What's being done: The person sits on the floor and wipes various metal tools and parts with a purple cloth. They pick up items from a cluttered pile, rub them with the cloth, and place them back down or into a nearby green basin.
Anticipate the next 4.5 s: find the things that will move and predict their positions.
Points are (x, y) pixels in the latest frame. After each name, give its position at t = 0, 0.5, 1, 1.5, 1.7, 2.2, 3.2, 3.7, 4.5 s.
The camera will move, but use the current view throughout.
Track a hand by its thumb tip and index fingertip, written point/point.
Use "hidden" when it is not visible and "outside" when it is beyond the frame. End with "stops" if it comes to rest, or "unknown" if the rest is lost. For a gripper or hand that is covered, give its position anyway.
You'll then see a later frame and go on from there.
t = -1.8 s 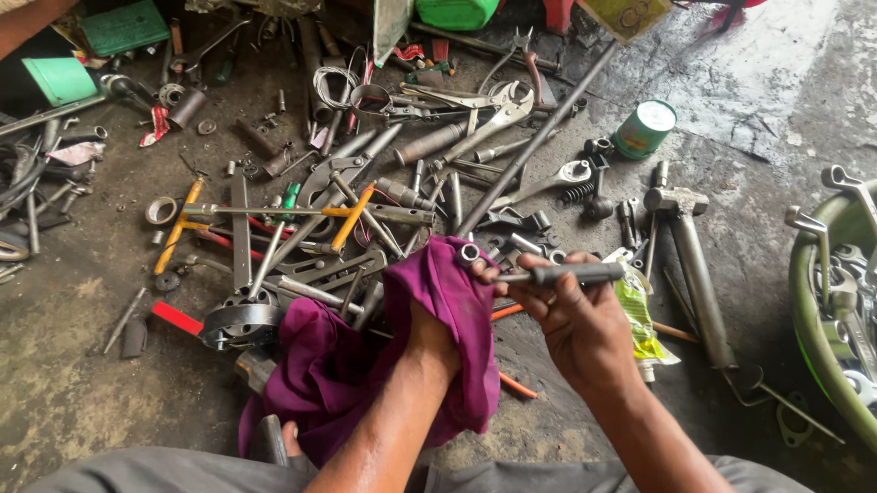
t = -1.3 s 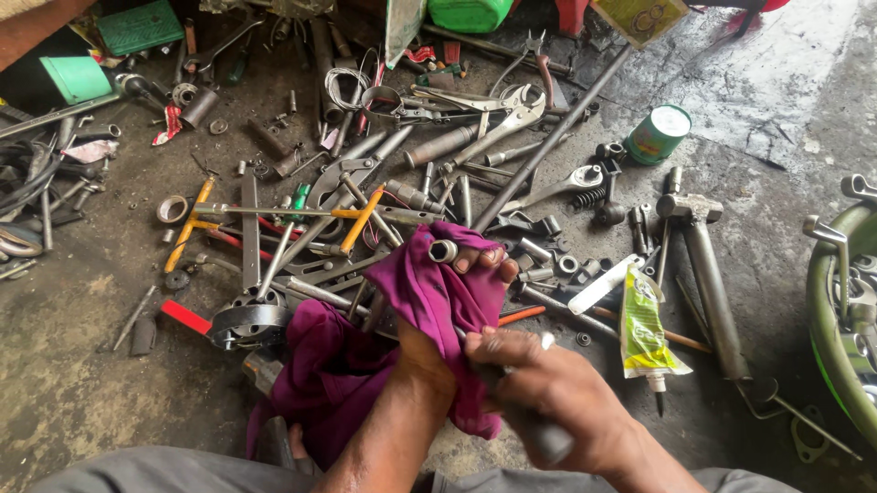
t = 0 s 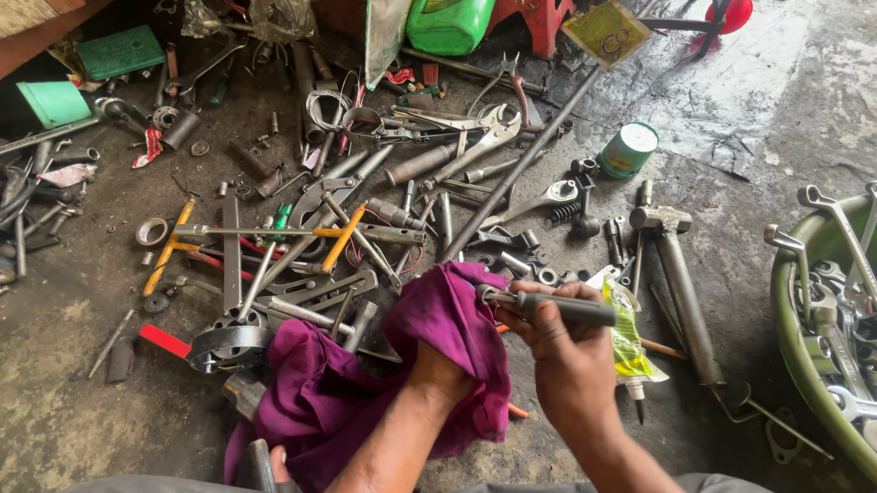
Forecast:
purple cloth: (391, 363) (389, 365) (381, 361) (376, 359) (378, 366) (382, 361) (399, 362) (391, 367) (409, 353)
small steel socket: (486, 294) (492, 291) (445, 272) (414, 261) (419, 263) (472, 315) (513, 296) (523, 294) (521, 293)
screwdriver with dark grey handle: (559, 308) (563, 309) (565, 293) (575, 354) (534, 318) (553, 305) (556, 298) (561, 305) (552, 304)
left hand: (458, 277)/(481, 286) (468, 279)/(489, 288) (427, 261)/(443, 265) (393, 259)/(425, 262) (403, 262)/(420, 271) (448, 274)/(460, 278) (449, 279)/(475, 270) (473, 296)/(494, 295) (423, 274)/(457, 266)
right hand: (550, 308)/(558, 298) (545, 309)/(560, 292) (574, 296)/(567, 285) (540, 338)/(544, 331) (507, 339)/(500, 309) (528, 298)/(518, 309) (532, 289)/(509, 289) (512, 307)/(522, 285) (520, 301)/(507, 310)

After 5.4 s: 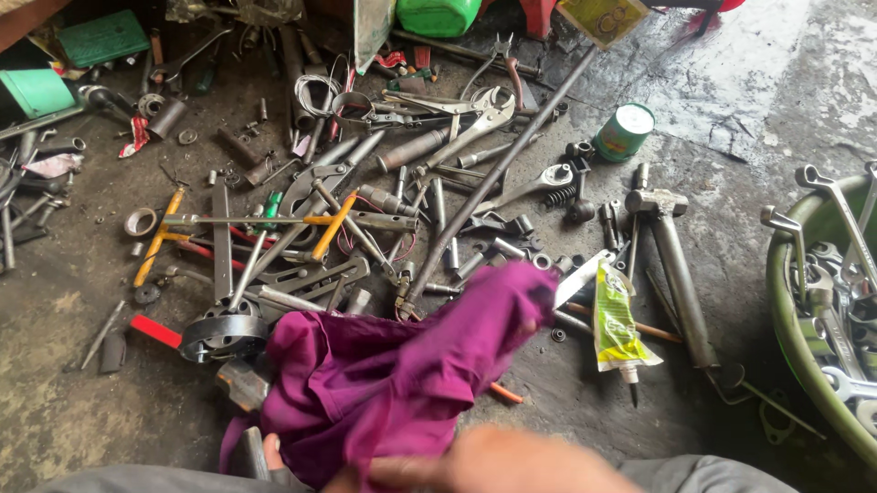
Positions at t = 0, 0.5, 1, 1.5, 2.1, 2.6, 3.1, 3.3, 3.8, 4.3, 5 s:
purple cloth: (404, 367) (409, 349) (426, 346) (395, 359) (401, 367) (408, 368) (420, 381) (402, 372) (412, 379) stops
small steel socket: (526, 295) (530, 303) (580, 267) (526, 270) (474, 283) (457, 274) (504, 292) hidden hidden hidden (501, 301)
screwdriver with dark grey handle: (552, 297) (554, 300) (624, 270) (565, 280) (558, 291) (575, 287) (612, 252) (579, 269) (644, 263) (579, 287) (568, 268)
left hand: (482, 336)/(487, 339) (475, 337)/(501, 345) (433, 255)/(471, 252) (482, 260)/(443, 245) (453, 246)/(491, 274) (472, 276)/(481, 277) (502, 293)/(500, 233) (524, 307)/(531, 254) (499, 285)/(520, 273) (490, 277)/(518, 281) (496, 277)/(498, 294)
right hand: outside/(367, 471) (532, 281)/(531, 299) (594, 250)/(587, 267) (534, 276)/(527, 256) (550, 313)/(517, 278) (542, 311)/(535, 303) (585, 252)/(577, 256) (551, 284)/(546, 286) (680, 260)/(631, 247) (569, 305)/(561, 282) (578, 250)/(550, 272)

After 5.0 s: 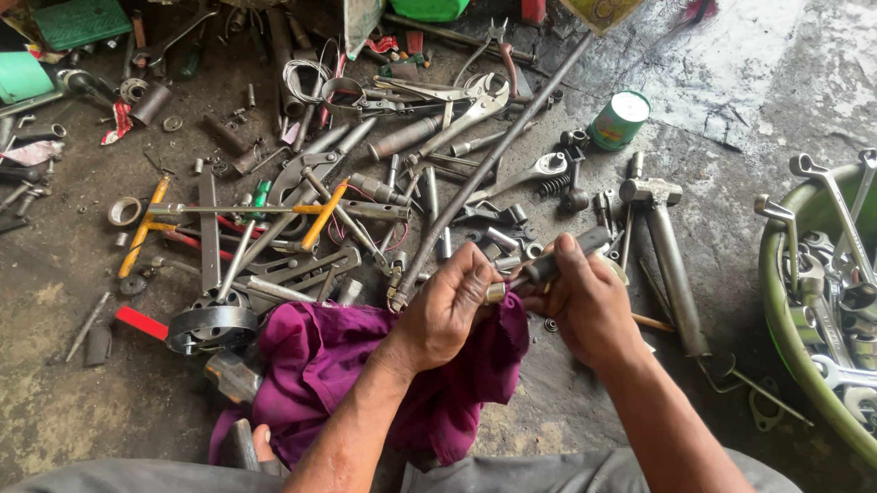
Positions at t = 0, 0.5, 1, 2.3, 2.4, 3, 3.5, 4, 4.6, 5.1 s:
purple cloth: (404, 377) (392, 366) (460, 352) (395, 358) (407, 363) (410, 367) (409, 357) (417, 356) (405, 362) (411, 364)
screwdriver with dark grey handle: (559, 257) (561, 245) (535, 262) (561, 240) (569, 243) (574, 254) (578, 262) (585, 256) (578, 259) (581, 267)
left hand: (487, 268)/(489, 285) (483, 263)/(489, 279) (457, 276)/(467, 275) (486, 270)/(495, 278) (499, 283)/(502, 279) (482, 279)/(489, 287) (496, 279)/(497, 284) (516, 290)/(515, 275) (489, 280)/(496, 268) (483, 279)/(487, 270)
right hand: (569, 240)/(541, 262) (556, 238)/(525, 263) (506, 269)/(504, 267) (523, 267)/(511, 270) (532, 256)/(515, 264) (537, 269)/(519, 271) (538, 265)/(522, 266) (545, 260)/(525, 268) (540, 263)/(525, 266) (535, 275)/(516, 272)

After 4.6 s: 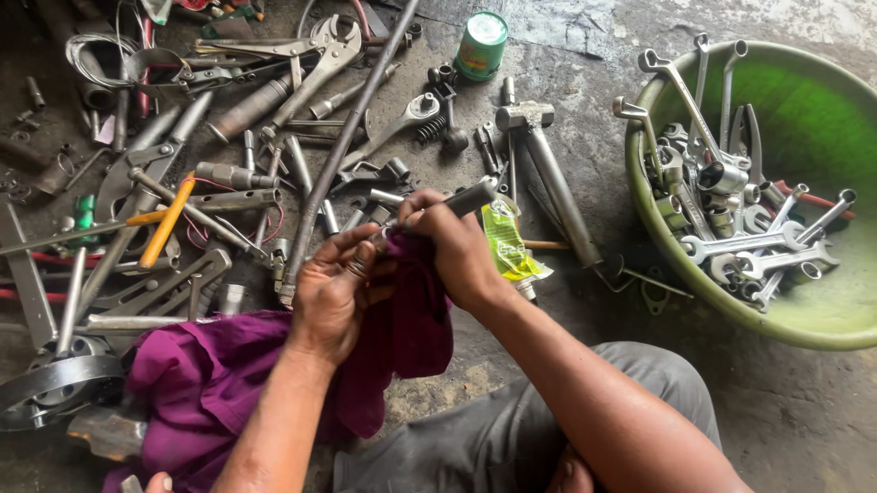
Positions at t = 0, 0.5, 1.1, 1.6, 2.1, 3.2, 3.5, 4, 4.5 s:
purple cloth: (295, 363) (299, 365) (342, 340) (330, 354) (331, 363) (320, 361) (317, 371) (319, 360) (312, 373)
small steel socket: (375, 242) (371, 249) (283, 216) (365, 231) (371, 244) (347, 238) (359, 253) (378, 249) (378, 262)
screwdriver with dark grey handle: (455, 204) (458, 213) (516, 177) (475, 221) (447, 271) (470, 269) (439, 296) (471, 223) (450, 285)
left hand: (370, 248)/(376, 234) (361, 250)/(365, 239) (270, 211)/(270, 199) (343, 225)/(356, 219) (353, 226)/(366, 237) (320, 218)/(350, 231) (342, 221)/(369, 247) (377, 255)/(381, 239) (368, 245)/(368, 253)
right hand: (418, 218)/(404, 224) (413, 232)/(394, 234) (523, 168)/(495, 184) (431, 224)/(421, 225) (405, 268)/(390, 252) (419, 270)/(404, 249) (402, 298)/(383, 275) (430, 232)/(410, 235) (414, 287)/(403, 276)

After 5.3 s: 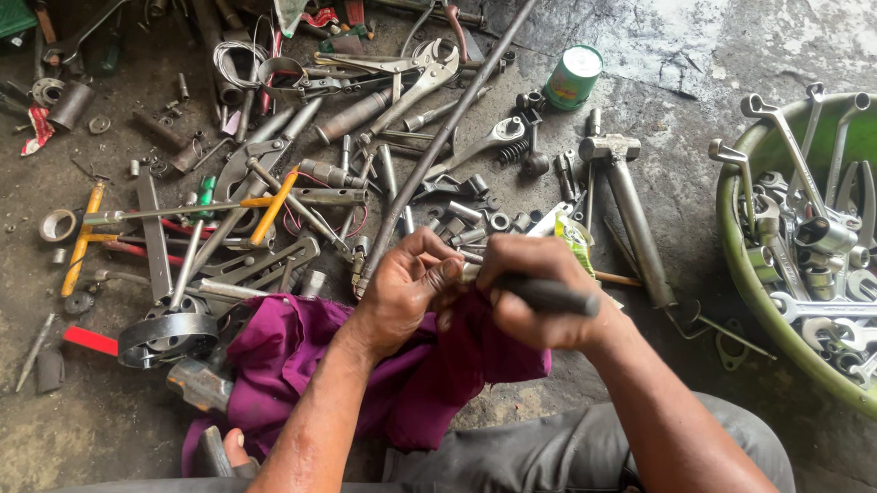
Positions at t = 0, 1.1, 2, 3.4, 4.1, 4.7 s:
purple cloth: (391, 363) (385, 358) (383, 350) (369, 349) (393, 342) (382, 348)
small steel socket: (466, 273) (445, 242) (456, 244) hidden (412, 249) (449, 247)
screwdriver with dark grey handle: (543, 293) (537, 269) (547, 246) (489, 301) hidden hidden
left hand: (457, 265)/(455, 269) (431, 245)/(433, 229) (462, 250)/(465, 236) (390, 215)/(412, 232) (388, 217)/(412, 239) (460, 252)/(446, 236)
right hand: (509, 298)/(496, 290) (487, 264)/(482, 250) (498, 234)/(485, 231) (563, 213)/(545, 231) (508, 245)/(504, 223) (500, 241)/(473, 246)

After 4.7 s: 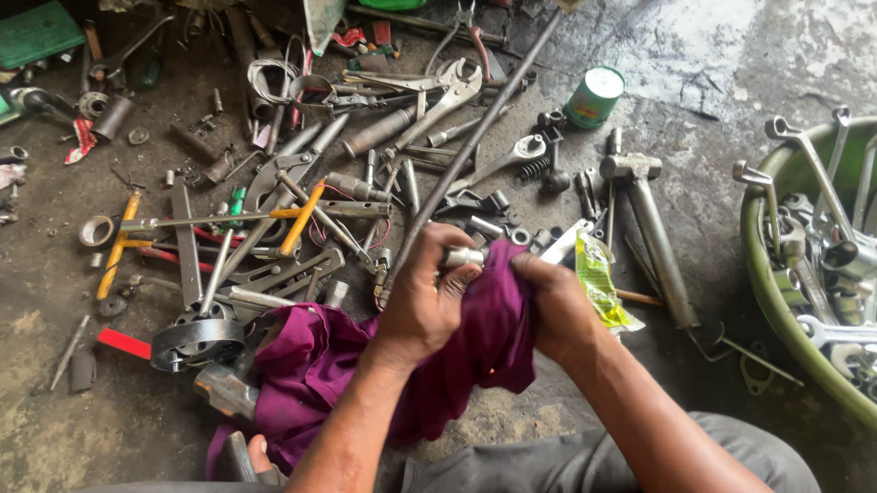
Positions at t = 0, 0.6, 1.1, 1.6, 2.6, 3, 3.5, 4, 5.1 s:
purple cloth: (397, 356) (393, 350) (387, 363) (389, 358) (387, 364) (387, 361) (377, 361) stops
small steel socket: (466, 257) (489, 273) (474, 273) (462, 273) (452, 291) (462, 259) (459, 262) (463, 271) (467, 270)
left hand: (477, 263)/(464, 247) (503, 288)/(499, 263) (466, 274)/(481, 256) (465, 247)/(468, 265) (451, 250)/(465, 272) (451, 248)/(460, 259) (471, 265)/(462, 253) (455, 250)/(474, 279) (448, 253)/(453, 273)
right hand: (516, 253)/(490, 257) (533, 243)/(512, 247) (482, 278)/(473, 272) (480, 309)/(481, 295) (467, 295)/(470, 288) (473, 279)/(469, 264) (498, 262)/(478, 256) (485, 280)/(474, 272) (490, 277)/(489, 269)

